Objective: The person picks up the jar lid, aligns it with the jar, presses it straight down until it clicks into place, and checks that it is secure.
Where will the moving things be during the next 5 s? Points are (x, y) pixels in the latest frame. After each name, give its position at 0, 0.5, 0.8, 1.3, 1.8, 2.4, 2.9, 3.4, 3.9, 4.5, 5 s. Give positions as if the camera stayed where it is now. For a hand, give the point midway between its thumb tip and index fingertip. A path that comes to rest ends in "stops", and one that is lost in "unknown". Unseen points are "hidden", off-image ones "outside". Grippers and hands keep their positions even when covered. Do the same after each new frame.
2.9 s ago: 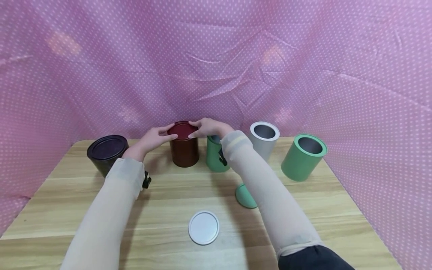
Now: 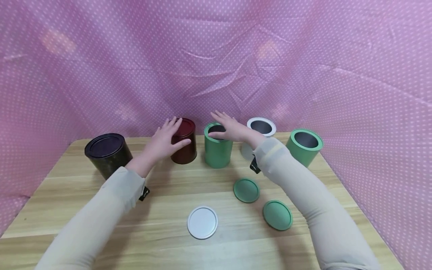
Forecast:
left hand: (183, 130) (205, 150) (220, 169) (233, 185) (239, 186) (237, 190) (236, 189) (237, 190) (238, 190) (237, 187) (236, 184)
right hand: (207, 123) (232, 140) (245, 152) (253, 176) (252, 185) (251, 187) (250, 189) unknown

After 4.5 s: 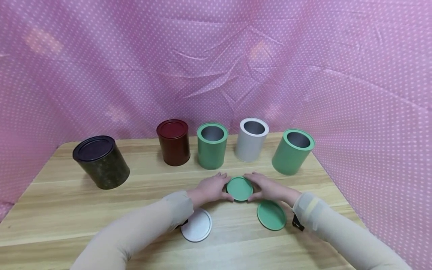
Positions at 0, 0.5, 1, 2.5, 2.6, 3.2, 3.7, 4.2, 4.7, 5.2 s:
green jar lid: (240, 189) (239, 186) (237, 183) (221, 153) (220, 150) (217, 140) (215, 134) (214, 129) stops
left hand: (230, 187) (229, 185) (227, 181) (211, 151) (209, 148) (206, 139) (203, 133) (203, 128) stops
right hand: (242, 188) (241, 185) (239, 181) (226, 153) (224, 150) (221, 139) (219, 134) (218, 129) stops

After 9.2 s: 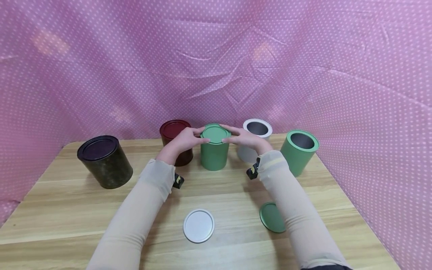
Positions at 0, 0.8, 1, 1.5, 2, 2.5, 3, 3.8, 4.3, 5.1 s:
left hand: (204, 133) (203, 133) (204, 133) (205, 134) (205, 134) (204, 133) (204, 131) (192, 150) (188, 171) (184, 200)

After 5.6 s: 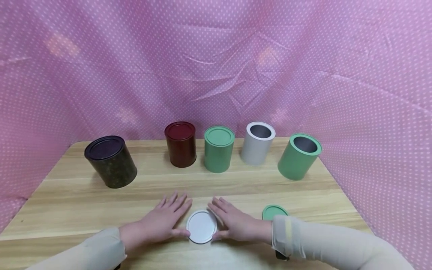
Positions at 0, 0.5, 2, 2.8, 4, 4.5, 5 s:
white jar lid: (201, 227) (201, 227) (202, 226) (202, 225) (209, 212) (216, 200) (223, 190)
left hand: (189, 215) (189, 224) (191, 223) (191, 223) (200, 210) (206, 198) (212, 187)
right hand: (207, 219) (209, 224) (208, 224) (208, 223) (214, 210) (222, 200) (229, 190)

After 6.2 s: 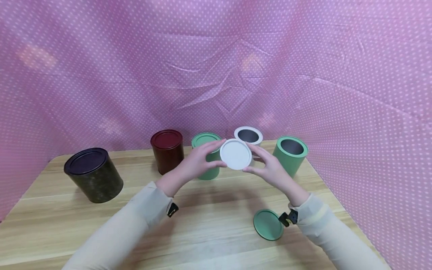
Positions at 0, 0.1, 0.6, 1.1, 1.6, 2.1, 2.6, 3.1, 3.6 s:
white jar lid: (236, 154) (238, 151) (252, 138) (253, 127) (254, 126) (250, 129) (250, 134) stops
left hand: (223, 153) (226, 149) (239, 137) (242, 126) (244, 125) (240, 129) (240, 133) stops
right hand: (241, 156) (244, 153) (256, 140) (257, 129) (257, 127) (253, 130) (253, 134) stops

